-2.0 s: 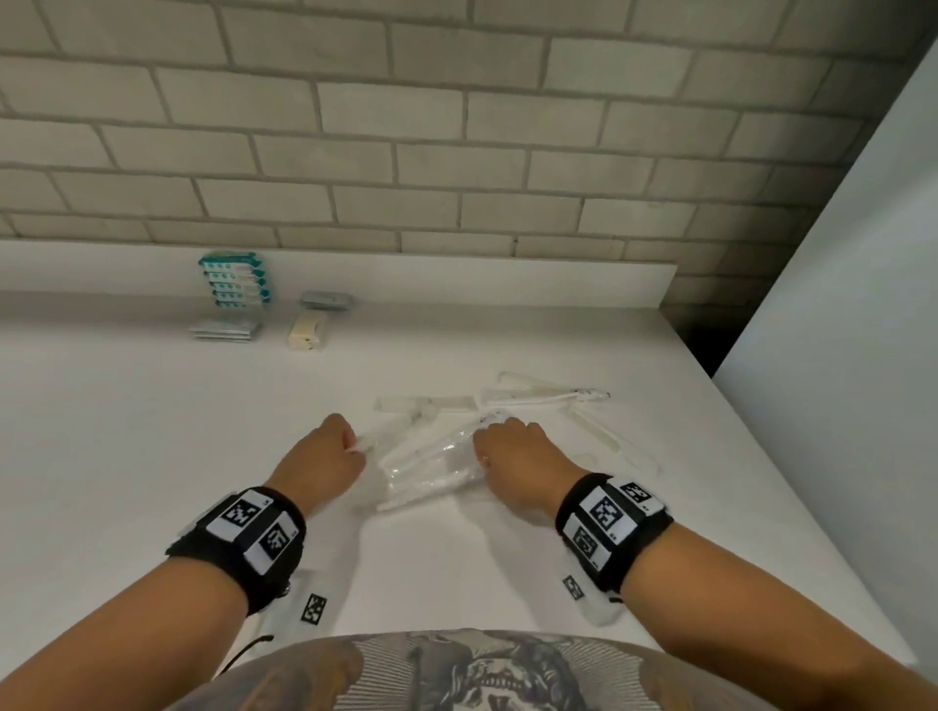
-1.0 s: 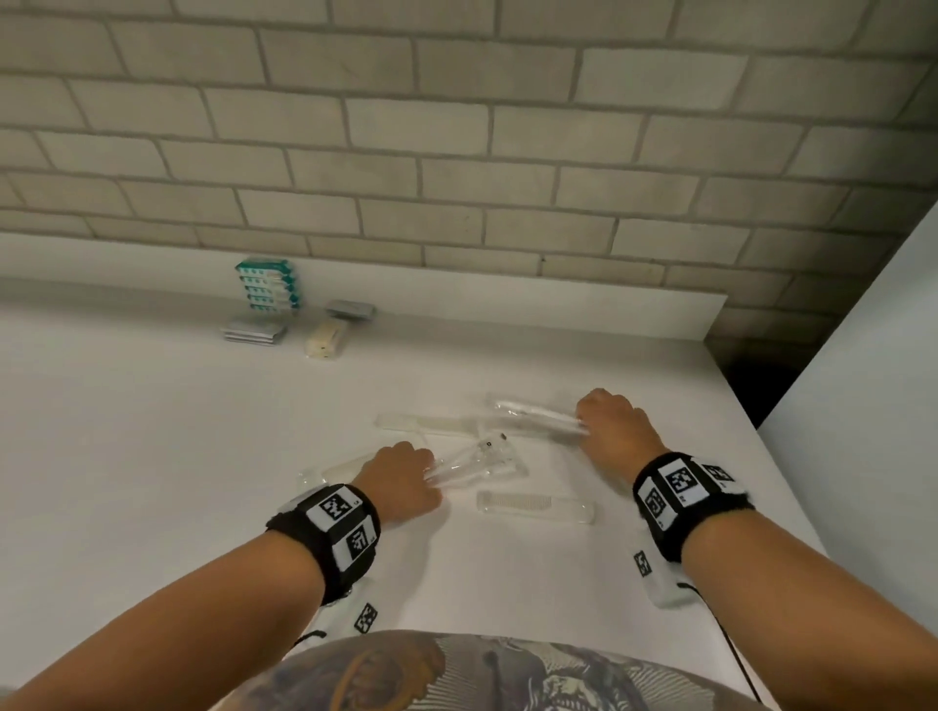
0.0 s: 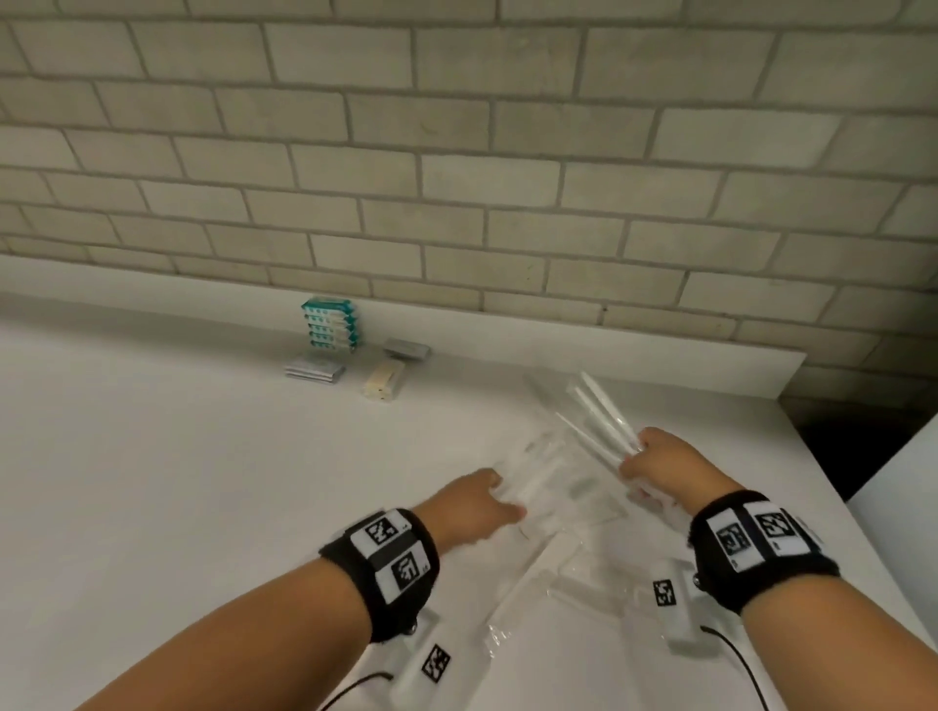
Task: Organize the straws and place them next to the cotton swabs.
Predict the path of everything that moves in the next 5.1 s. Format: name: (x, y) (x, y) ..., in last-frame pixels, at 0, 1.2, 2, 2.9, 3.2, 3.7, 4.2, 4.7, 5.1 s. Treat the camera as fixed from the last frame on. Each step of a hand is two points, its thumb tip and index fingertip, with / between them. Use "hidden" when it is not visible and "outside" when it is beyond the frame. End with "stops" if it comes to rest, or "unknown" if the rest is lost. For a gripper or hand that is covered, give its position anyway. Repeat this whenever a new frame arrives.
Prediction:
pair of wrapped straws: (531, 466) (474, 438) (465, 378) (458, 383) stops
wrapped straw: (594, 421) (577, 444) hidden (478, 392) (515, 389) (518, 380) (481, 389) stops
wrapped straw: hidden hidden hidden (555, 415) hidden hidden hidden (526, 393) (503, 403)
left hand: (528, 510)/(503, 480) (458, 490)/(460, 438) (465, 441)/(482, 390) (465, 430)/(475, 401) (463, 431)/(474, 401) (463, 431)/(475, 401) (465, 440)/(482, 387) (486, 441)/(498, 407) (477, 431)/(490, 402)
right hand: (627, 474)/(632, 465) (496, 479)/(488, 463) (519, 398)/(524, 383) (500, 426)/(487, 410) (515, 417)/(523, 403) (536, 407)/(537, 399) (533, 409)/(533, 393) (531, 410)/(502, 399) (495, 425)/(500, 405)

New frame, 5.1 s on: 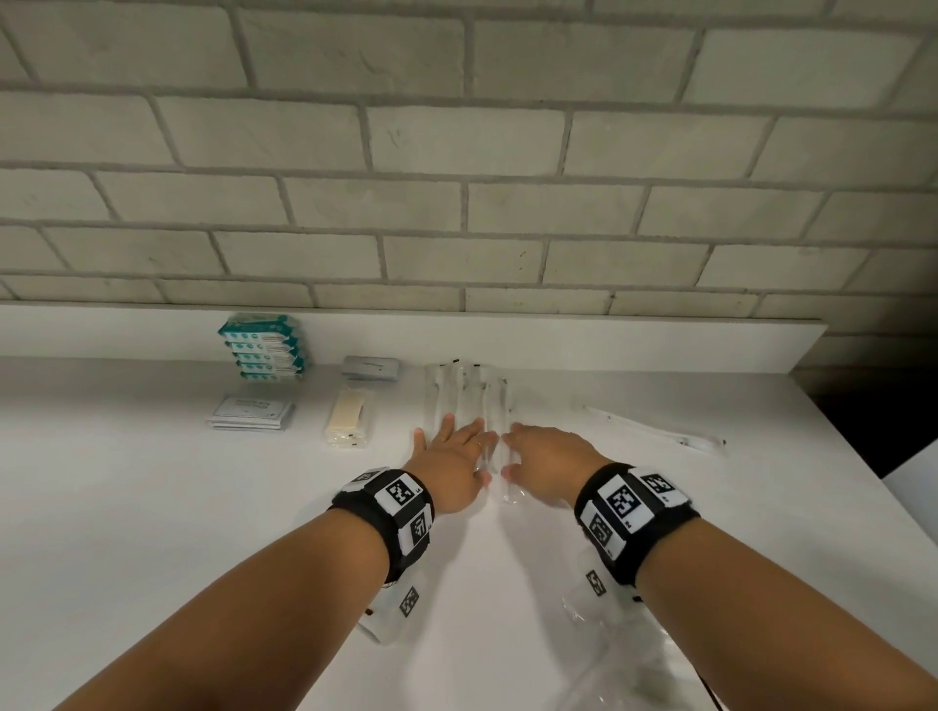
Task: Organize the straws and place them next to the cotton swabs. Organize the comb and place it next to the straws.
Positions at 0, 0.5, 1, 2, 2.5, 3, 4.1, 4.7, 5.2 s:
wrapped straw: (652, 428) (589, 403) (537, 413) (512, 407) stops
wrapped white comb: hidden hidden hidden hidden (625, 570) (597, 604) (630, 667) (627, 530) (627, 509)
wrapped white comb: hidden hidden hidden (681, 692) (681, 692) (681, 692) (691, 661) (703, 533) (671, 505)
left hand: (485, 471)/(491, 428) (509, 491)/(518, 434) (501, 470)/(513, 431) (564, 510)/(563, 482) (595, 610)/(577, 553) (552, 638)/(537, 579) outside/(578, 698) (643, 584)/(607, 546) (630, 532)/(618, 525)
right hand: (508, 463)/(505, 432) (609, 418)/(610, 409) (538, 448)/(536, 423) (582, 493)/(572, 461) (713, 670)/(685, 581) (758, 639)/(743, 648) outside/(724, 670) (707, 531)/(722, 486) (666, 517)/(668, 525)

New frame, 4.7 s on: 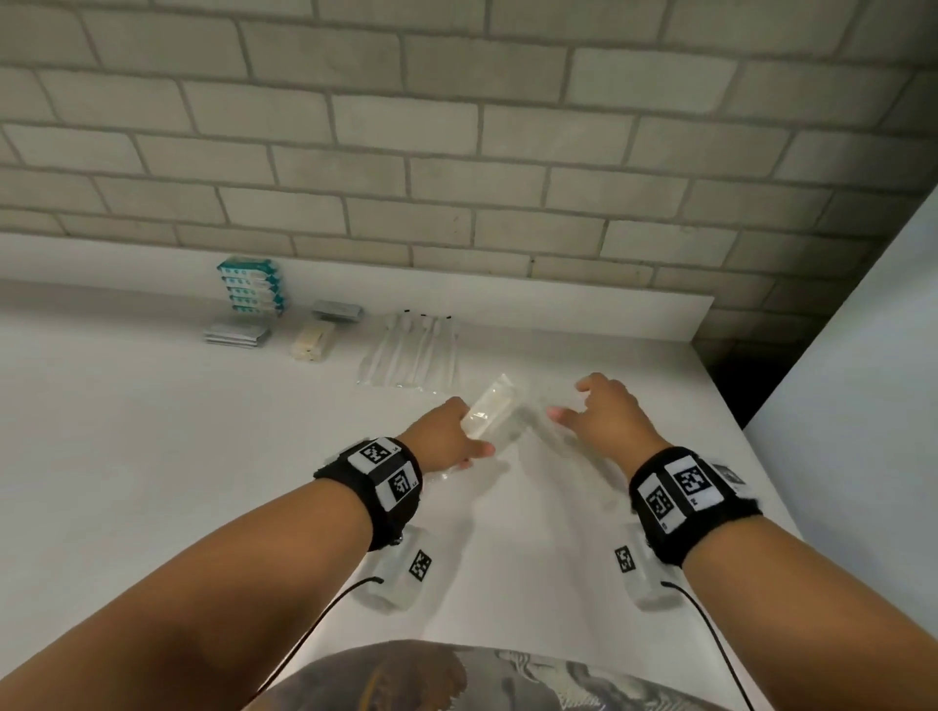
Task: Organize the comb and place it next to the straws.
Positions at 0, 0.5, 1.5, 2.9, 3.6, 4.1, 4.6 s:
wrapped white comb: (490, 412) (502, 404) (478, 416) (498, 368) (495, 338) (517, 337) (517, 337)
wrapped white comb: (554, 425) (546, 407) (534, 427) (552, 334) (548, 316) (582, 305) (582, 305)
left hand: (494, 449)/(476, 426) (499, 421)/(496, 421) (473, 474)/(480, 438) (494, 375)/(501, 351) (512, 383)/(510, 364) (518, 380)/(519, 361) (548, 382)/(539, 364)
right hand: (548, 415)/(575, 394) (536, 420)/(538, 428) (543, 477)/(526, 433) (570, 359)/(570, 363) (568, 355)/(565, 363) (560, 362)/(558, 346) (601, 412)/(607, 398)

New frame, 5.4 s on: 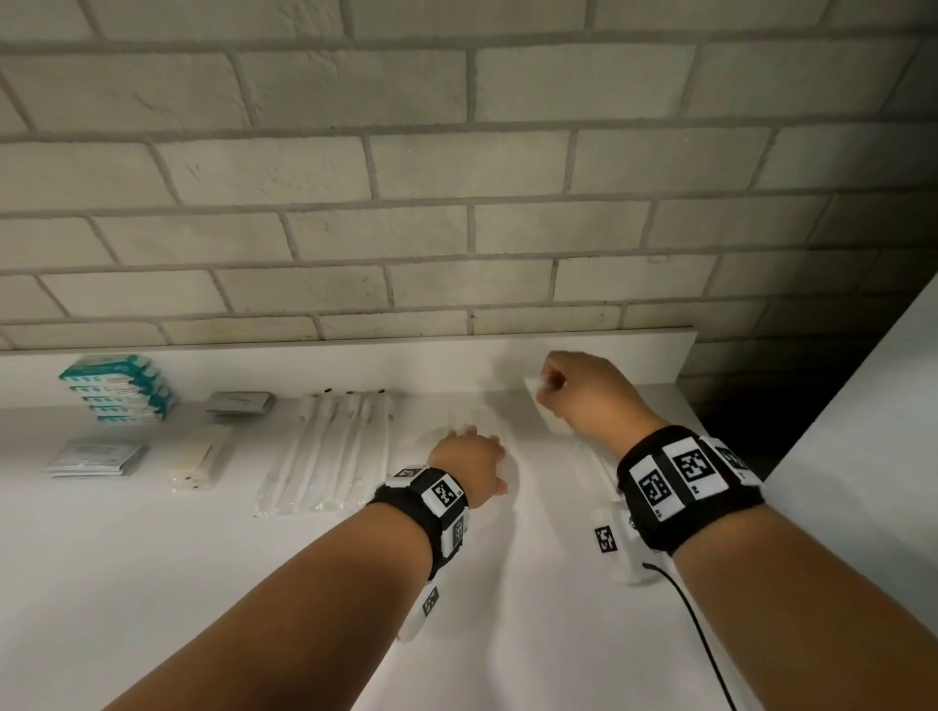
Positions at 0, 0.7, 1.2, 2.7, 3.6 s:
wrapped white comb: (447, 422) (447, 422) (447, 422) (457, 412) (418, 414)
wrapped white comb: (519, 445) (519, 445) (519, 445) (519, 445) (472, 456)
wrapped white comb: (554, 413) (612, 494) (568, 453) (543, 453) (498, 429)
left hand: (503, 477)/(496, 441) (538, 475)/(544, 432) (544, 475)/(539, 443) (493, 459)/(490, 424) (442, 461)/(446, 426)
right hand: (543, 388)/(549, 394) (619, 509)/(580, 461) (569, 461)/(554, 411) (542, 468)/(531, 430) (495, 472)/(476, 448)

